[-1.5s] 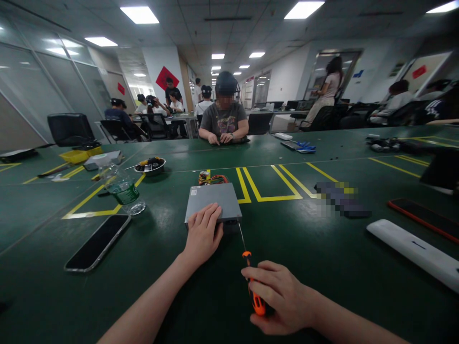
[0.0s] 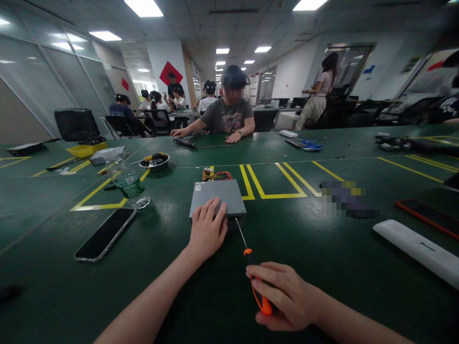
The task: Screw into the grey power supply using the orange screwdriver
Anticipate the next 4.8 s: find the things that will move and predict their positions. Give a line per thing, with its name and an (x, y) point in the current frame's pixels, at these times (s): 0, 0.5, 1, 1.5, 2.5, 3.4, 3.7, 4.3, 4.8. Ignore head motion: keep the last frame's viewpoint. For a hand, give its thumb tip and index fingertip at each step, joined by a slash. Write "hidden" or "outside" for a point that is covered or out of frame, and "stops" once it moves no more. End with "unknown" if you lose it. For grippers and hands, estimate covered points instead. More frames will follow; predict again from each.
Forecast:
orange and black screwdriver: (252, 265) (243, 262) (237, 265) stops
right hand: (261, 320)/(252, 285) (251, 311)/(242, 281) (241, 313)/(236, 291) (239, 313)/(233, 295) (242, 310)/(231, 296) (240, 311)/(230, 295) (240, 315)/(237, 294) (240, 314)/(231, 291) (240, 313)/(230, 290)

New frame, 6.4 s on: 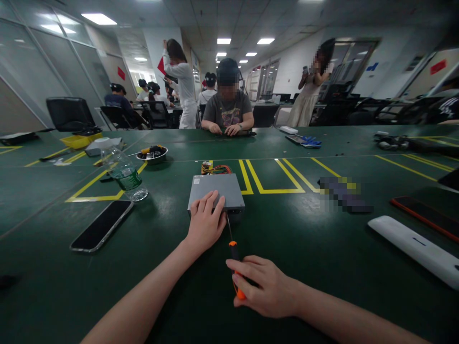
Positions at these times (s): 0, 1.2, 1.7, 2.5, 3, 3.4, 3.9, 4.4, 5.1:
orange and black screwdriver: (235, 256) (232, 257) (233, 257) (237, 256) (242, 262) (256, 252) (255, 252) (251, 252) (249, 253)
right hand: (237, 303)/(233, 281) (235, 299)/(226, 283) (236, 305)/(230, 279) (239, 305)/(236, 273) (250, 313)/(239, 282) (262, 292)/(252, 271) (263, 297)/(250, 269) (254, 300)/(248, 272) (252, 302)/(244, 274)

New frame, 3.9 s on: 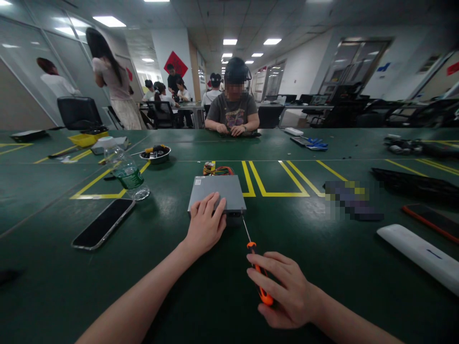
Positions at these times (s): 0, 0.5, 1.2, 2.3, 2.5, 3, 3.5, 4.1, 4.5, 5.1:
orange and black screwdriver: (255, 258) (251, 258) (249, 259) stops
right hand: (262, 307)/(249, 276) (252, 310)/(247, 279) (251, 312)/(243, 281) (250, 313)/(244, 280) (248, 312)/(241, 281) (249, 309)/(241, 282) (250, 305)/(243, 280) (248, 311)/(245, 282) (247, 311)/(240, 279) (242, 315)/(241, 282)

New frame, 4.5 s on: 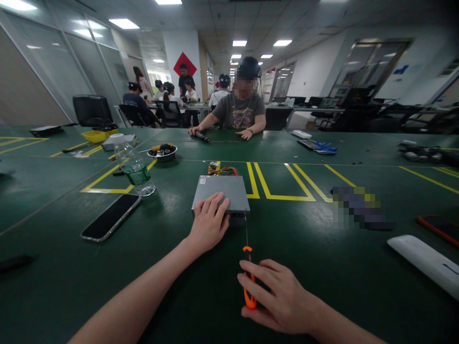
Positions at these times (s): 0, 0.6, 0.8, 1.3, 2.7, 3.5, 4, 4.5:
orange and black screwdriver: (248, 261) (248, 261) (252, 262) (251, 262) (247, 262) (253, 264) (240, 261) (233, 261)
right hand: (247, 312)/(241, 279) (243, 316)/(242, 283) (246, 317)/(250, 283) (246, 307)/(246, 286) (246, 308)/(237, 282) (254, 311)/(251, 290) (242, 307)/(239, 285) (236, 309)/(232, 296)

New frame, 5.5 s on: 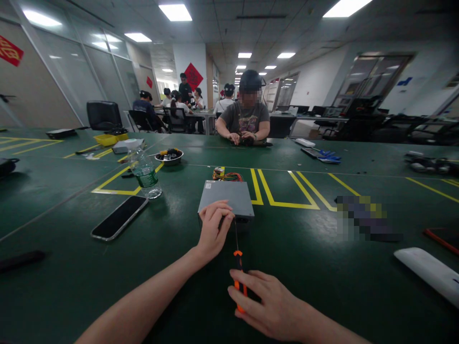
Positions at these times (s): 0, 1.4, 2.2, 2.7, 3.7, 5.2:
left hand: (228, 215)/(232, 217) (241, 220)/(242, 219) (221, 222)/(220, 238) (229, 223)/(233, 205) (230, 221)/(232, 208) unknown
right hand: (241, 311)/(230, 293) (239, 309)/(230, 293) (240, 308)/(231, 293) (244, 305)/(242, 295) (233, 255)/(234, 266) (239, 254)/(236, 261)

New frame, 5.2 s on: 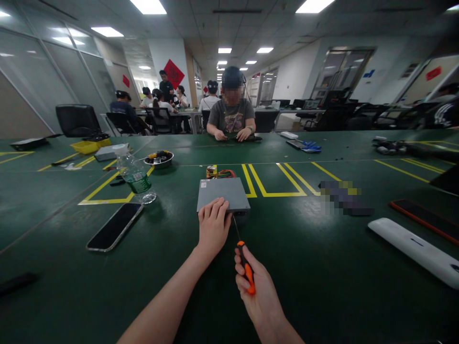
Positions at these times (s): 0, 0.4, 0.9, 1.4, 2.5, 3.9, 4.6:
orange and black screwdriver: (243, 254) (250, 257) (258, 254) (260, 254) (259, 249) (259, 253) (261, 254)
right hand: (241, 244)/(238, 251) (250, 247)/(242, 252) (256, 246)/(248, 250) (257, 252)/(256, 249) (262, 275)/(253, 275) (270, 293)/(252, 272) (268, 293)/(255, 271)

